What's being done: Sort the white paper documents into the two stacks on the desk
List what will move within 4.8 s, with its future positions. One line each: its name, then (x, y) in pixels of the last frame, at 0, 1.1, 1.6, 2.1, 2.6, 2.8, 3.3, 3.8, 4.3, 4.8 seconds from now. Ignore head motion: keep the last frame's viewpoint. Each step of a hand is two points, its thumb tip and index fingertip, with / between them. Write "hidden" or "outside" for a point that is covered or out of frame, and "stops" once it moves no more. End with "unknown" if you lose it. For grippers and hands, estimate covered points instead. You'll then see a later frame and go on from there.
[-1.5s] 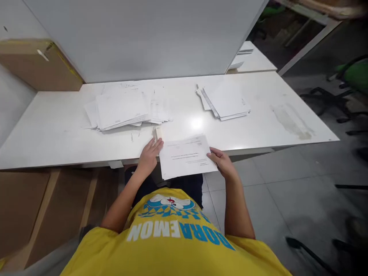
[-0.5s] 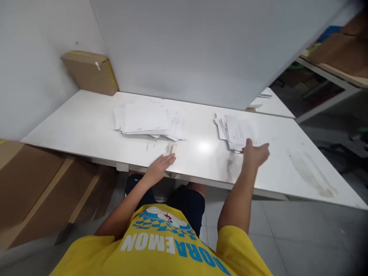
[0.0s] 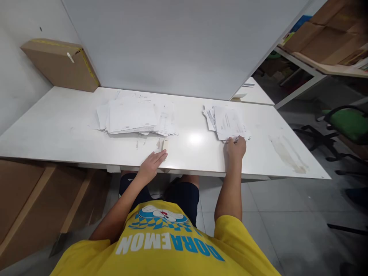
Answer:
white document with title text: (230, 123) (222, 116) stops
blank white sheet: (132, 115) (137, 126) (138, 132) (144, 128) (195, 136) (195, 144) (195, 144) (206, 172) hidden hidden
white printed form with QR code: hidden hidden hidden hidden (136, 118) (135, 114) (153, 104) (203, 155) (218, 153) (214, 154)
left hand: (153, 163)/(168, 153) (134, 141)/(138, 130) (138, 141)/(141, 143) (134, 138)/(139, 134) (135, 135)/(138, 132) (133, 127)/(136, 127) (152, 128)/(152, 128) (195, 167)/(196, 165) (198, 160)/(196, 143) (190, 151)/(188, 143)
right hand: (230, 138)/(237, 135) (212, 160)/(223, 155) (181, 146)/(178, 141) (164, 128)/(167, 117) (211, 144)/(217, 142) (211, 147)/(216, 144) (210, 147)/(213, 144) (224, 164)/(223, 159) (230, 166)/(230, 162) (227, 162)/(230, 159)

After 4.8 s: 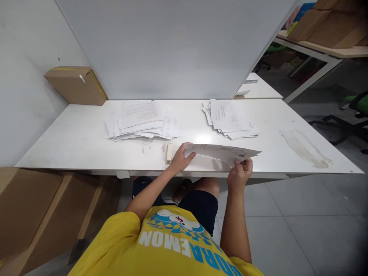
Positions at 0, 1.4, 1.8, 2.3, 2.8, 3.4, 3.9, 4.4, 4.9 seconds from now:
white printed form with QR code: (220, 153) (190, 185) (192, 180) (193, 179) (193, 176) (217, 170) (232, 113) (236, 114) (236, 114)
left hand: (195, 152)/(193, 145) (170, 180)/(163, 167) (168, 173)/(165, 162) (164, 164)/(175, 159) (166, 162)/(174, 162) (166, 163)/(174, 160) (168, 164)/(174, 159) (153, 146)/(159, 142) (139, 124)/(138, 120)
right hand: (234, 161)/(238, 157) (211, 189)/(207, 186) (213, 185)/(210, 179) (215, 186)/(212, 180) (215, 184)/(210, 180) (239, 176)/(239, 172) (235, 124)/(234, 127) (228, 133)/(231, 129) (223, 134)/(223, 131)

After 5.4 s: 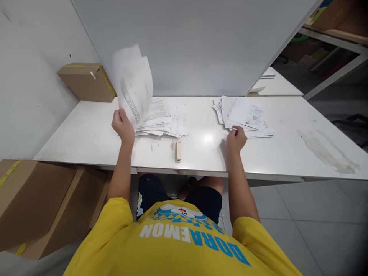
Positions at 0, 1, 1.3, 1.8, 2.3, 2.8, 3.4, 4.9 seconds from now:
white document with logo and paragraph: (134, 87) (236, 130) (228, 144) (234, 141) (232, 144) (222, 178) (206, 178) hidden
left hand: (122, 109)/(128, 115) (207, 143)/(194, 130) (211, 143)/(197, 129) (206, 140)/(203, 136) (204, 143)/(197, 137) (188, 176)/(185, 160) (174, 169)/(176, 165) (175, 162)/(185, 153)
right hand: (232, 130)/(230, 128) (261, 135)/(253, 131) (242, 140)/(233, 134) (247, 153)/(259, 145) (246, 153)/(251, 148) (242, 184)/(238, 177) (226, 178)/(225, 173) unknown

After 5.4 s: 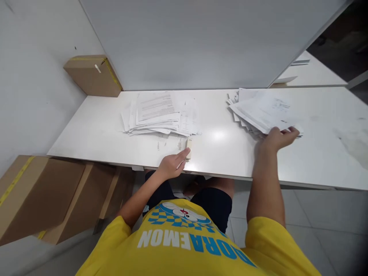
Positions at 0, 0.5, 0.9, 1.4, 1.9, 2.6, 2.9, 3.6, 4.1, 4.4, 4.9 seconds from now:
white document with dense text: (155, 107) (155, 107) (159, 111) (161, 113) (153, 95) (233, 154) (249, 172) (249, 150) (254, 153) (245, 158) (231, 175)
left hand: (182, 161)/(190, 149) (164, 123)/(154, 109) (161, 122)/(151, 107) (161, 124)/(155, 108) (145, 110)/(140, 98) (218, 165)/(221, 149) (223, 169)/(221, 152) (215, 146)/(209, 127) (216, 147)/(214, 137) (210, 145)/(211, 137) (206, 156)/(204, 141)

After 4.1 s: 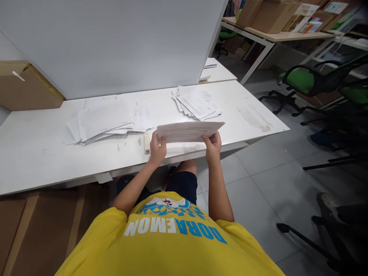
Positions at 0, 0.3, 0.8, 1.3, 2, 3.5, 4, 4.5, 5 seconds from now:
white document with dense text: (189, 133) (184, 138) (179, 155) (169, 167) (170, 160) (194, 106) stops
left hand: (164, 136)/(162, 129) (160, 136)/(159, 129) (159, 146)/(155, 134) (144, 161)/(145, 154) (144, 153)/(152, 148) (118, 132)/(115, 122) (114, 136)/(120, 130) (114, 136)/(118, 129) (105, 134)/(97, 127)
right hand: (202, 136)/(206, 133) (202, 139)/(205, 137) (199, 152)/(199, 149) (189, 164)/(190, 161) (189, 158)/(188, 155) (211, 116)/(215, 113) (209, 114)/(208, 112) (207, 115)/(205, 112) (206, 116)/(205, 113)

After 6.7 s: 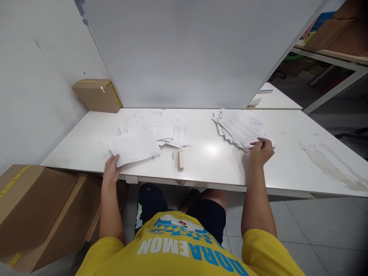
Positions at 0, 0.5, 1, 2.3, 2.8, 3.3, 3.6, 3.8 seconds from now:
white document with small corner print: (135, 146) (147, 158) (147, 159) (147, 166) (169, 189) (195, 193) (203, 191) (205, 191)
left hand: (119, 154)/(119, 155) (136, 182)/(137, 183) (132, 169)/(133, 166) (133, 166)/(125, 164) (145, 177)/(142, 175) (170, 187)/(166, 177) (167, 180)/(168, 174) (170, 178)/(172, 172)
right hand: (257, 143)/(253, 140) (161, 162)/(163, 144) (167, 150)/(168, 149) (171, 168)/(170, 164) (187, 195)/(182, 190) (214, 193)/(211, 190) (221, 189)/(219, 189) (223, 190)/(221, 189)

